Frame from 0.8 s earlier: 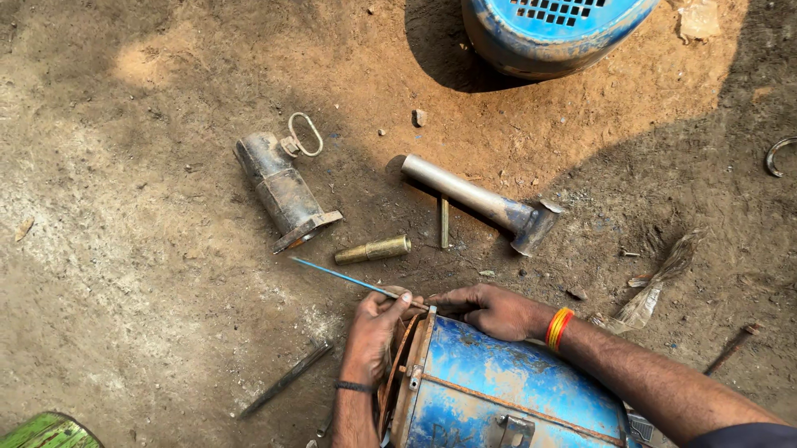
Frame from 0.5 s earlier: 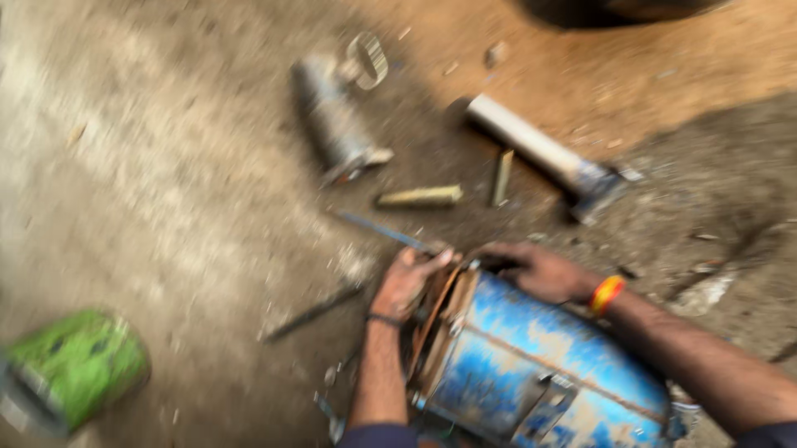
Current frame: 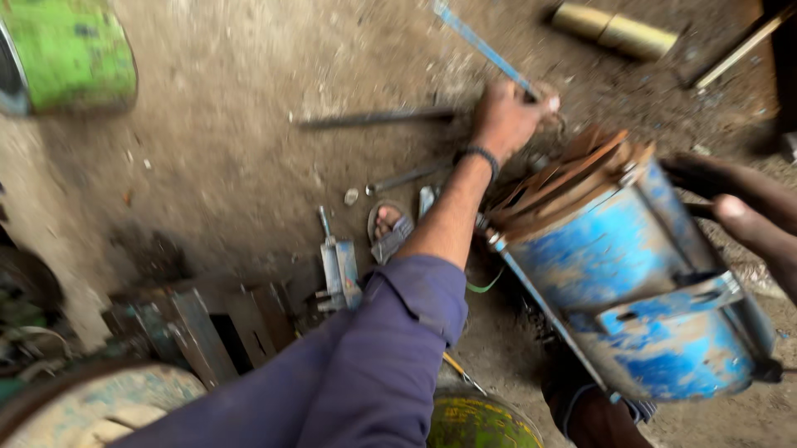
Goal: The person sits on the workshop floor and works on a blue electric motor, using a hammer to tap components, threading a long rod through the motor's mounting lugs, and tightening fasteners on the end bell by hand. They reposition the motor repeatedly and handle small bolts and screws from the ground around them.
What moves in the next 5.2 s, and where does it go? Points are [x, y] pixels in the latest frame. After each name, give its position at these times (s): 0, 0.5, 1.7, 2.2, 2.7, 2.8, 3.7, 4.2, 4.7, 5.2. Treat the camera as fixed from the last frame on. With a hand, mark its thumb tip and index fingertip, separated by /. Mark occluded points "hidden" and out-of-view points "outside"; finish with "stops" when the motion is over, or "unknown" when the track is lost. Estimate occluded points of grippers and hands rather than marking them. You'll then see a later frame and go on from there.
blue electric motor: [633, 274] [621, 283] [718, 212] stops
long thin blue threaded rod: [501, 65] [482, 79] [488, 88] [490, 90] [496, 90] [499, 92] [500, 118] [473, 103] [551, 175] [573, 208]
left hand: [554, 101]/[550, 98] [549, 114]/[542, 118] [526, 142]/[518, 143] [529, 143]/[522, 142] [527, 125]/[527, 152] [530, 126]/[527, 149] [471, 43]/[457, 34] [455, 23]/[445, 17] [509, 98]/[500, 102] [529, 126]/[519, 127]
right hand: [704, 196]/[679, 152] [698, 175]/[659, 157] outside outside outside outside outside unknown

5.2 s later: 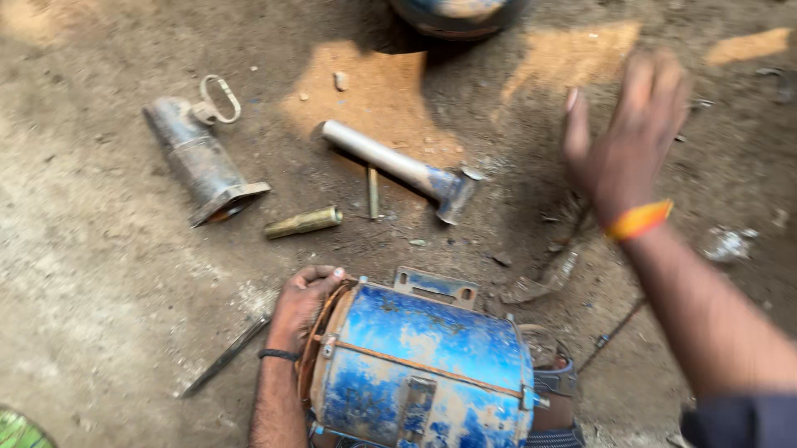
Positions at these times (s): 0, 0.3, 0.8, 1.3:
right hand: [571, 112]/[613, 61] [488, 309]/[490, 307] [494, 315]/[487, 307] [496, 313]/[492, 304]

